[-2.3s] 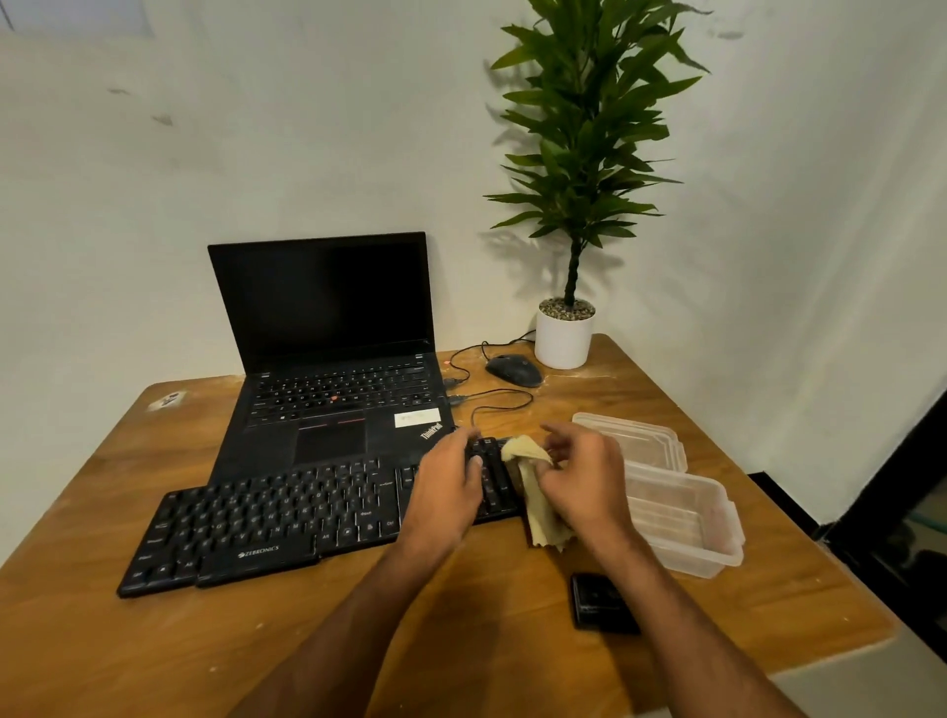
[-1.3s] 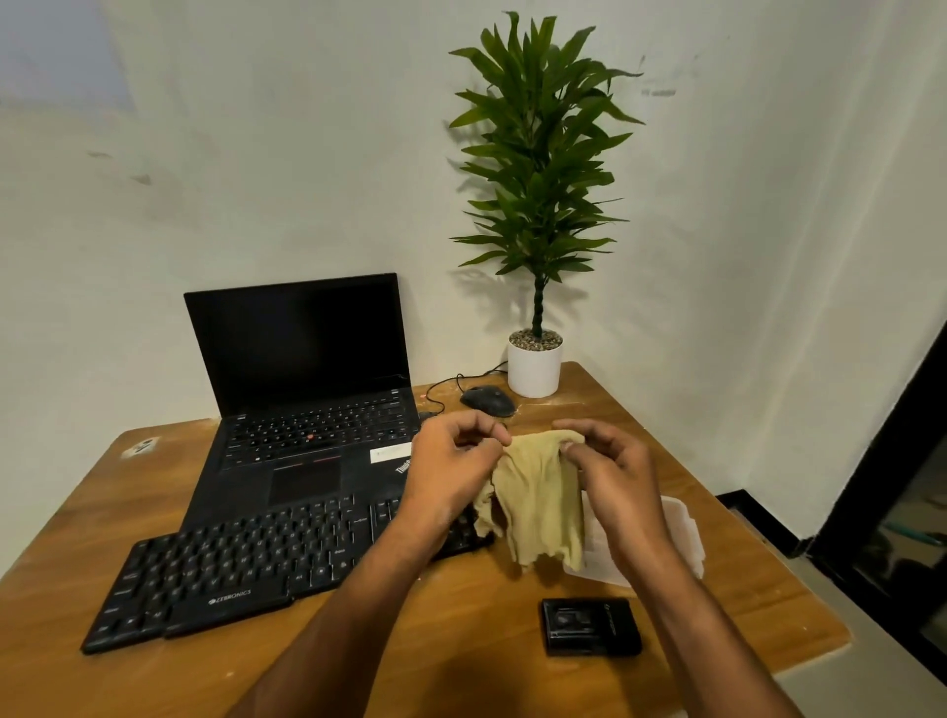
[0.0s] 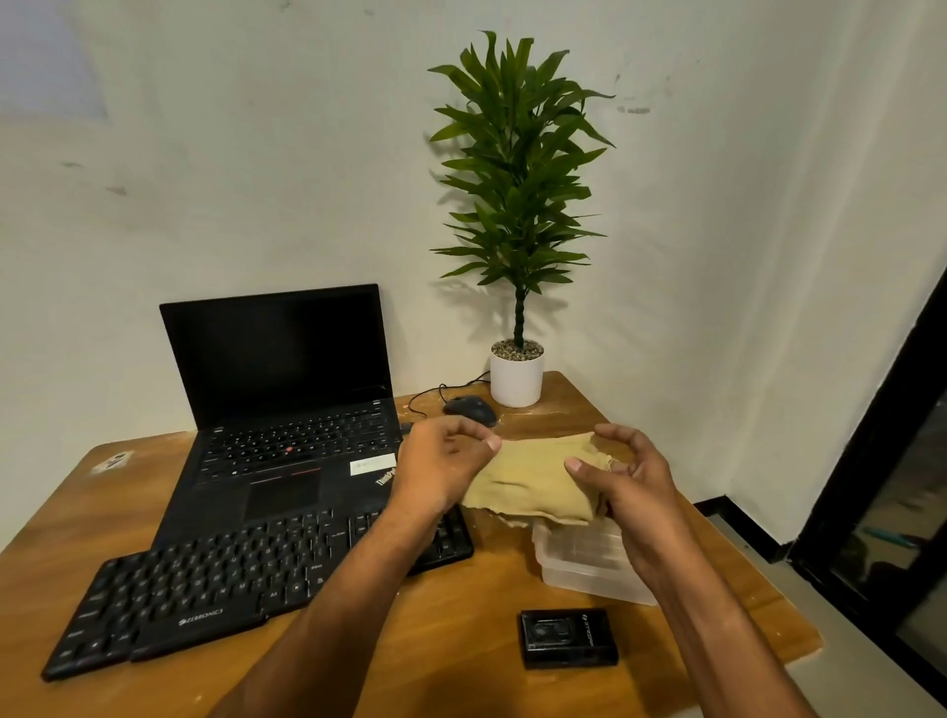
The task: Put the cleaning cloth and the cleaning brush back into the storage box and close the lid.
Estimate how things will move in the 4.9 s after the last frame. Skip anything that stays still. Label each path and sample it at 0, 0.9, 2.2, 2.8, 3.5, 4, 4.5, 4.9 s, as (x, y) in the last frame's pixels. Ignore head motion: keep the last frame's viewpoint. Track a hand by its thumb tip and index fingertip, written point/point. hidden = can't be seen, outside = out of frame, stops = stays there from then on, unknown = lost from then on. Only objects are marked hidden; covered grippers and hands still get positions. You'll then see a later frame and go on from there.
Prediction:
yellow cleaning cloth: (536, 478) (590, 499) (588, 547) stops
black rectangular cleaning brush: (567, 638) (567, 638) (567, 638) (561, 633) (598, 515) (594, 535) stops
left hand: (501, 440)/(494, 438) (556, 501)/(561, 484) (567, 536)/(560, 548) (573, 668)/(565, 598) (581, 534)/(580, 488) (572, 550)/(576, 512) (516, 471)/(520, 468) (521, 464)/(528, 461)
right hand: (567, 463)/(593, 427) (635, 531)/(624, 504) (623, 557)/(610, 544) (569, 666)/(561, 609) (613, 543)/(597, 503) (598, 557)/(594, 519) (638, 481)/(640, 484) (630, 472)/(629, 470)

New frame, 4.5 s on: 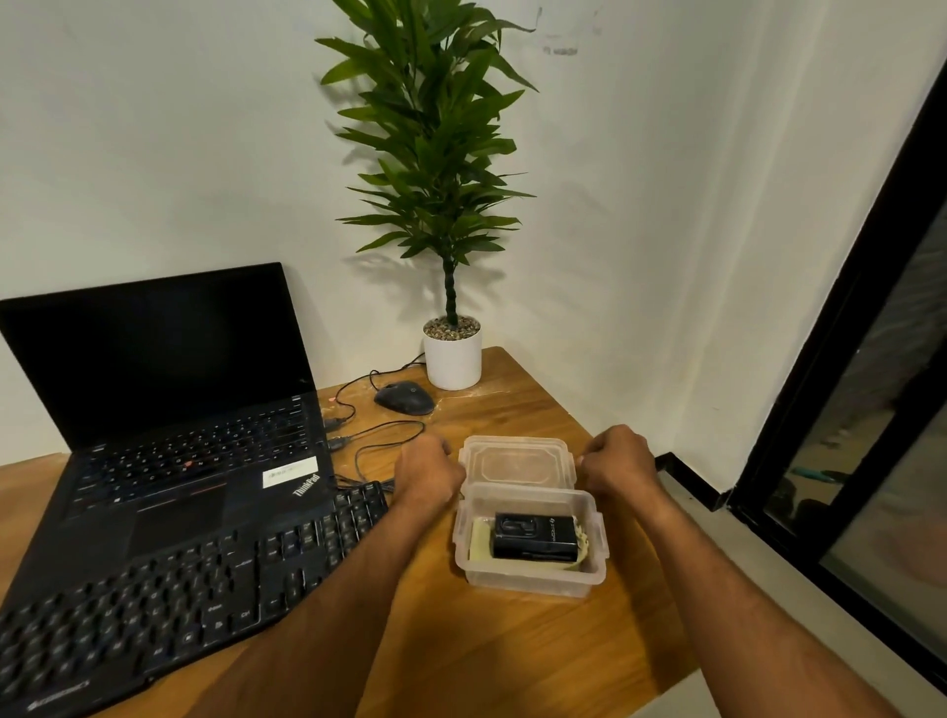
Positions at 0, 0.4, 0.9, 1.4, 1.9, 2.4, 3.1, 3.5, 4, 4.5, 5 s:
translucent plastic lid: (516, 463) (516, 454) (520, 441) (525, 530) (526, 533) (526, 529) (520, 525) stops
left hand: (453, 464)/(457, 461) (458, 455)/(466, 451) (447, 410)/(460, 422) (464, 523)/(453, 483) (465, 530)/(459, 487) (537, 536)/(512, 480) (537, 545)/(513, 482) (498, 519)/(467, 476) (482, 515)/(459, 503) (475, 511)/(460, 494) (481, 506)/(467, 488)
right hand: (581, 461)/(584, 465) (574, 452)/(573, 449) (598, 403)/(587, 435) (592, 518)/(597, 494) (582, 522)/(594, 498) (585, 517)/(604, 524) (554, 518)/(571, 490) (510, 539)/(517, 511) (513, 539)/(517, 498) (513, 534)/(517, 501) (556, 511)/(575, 493)

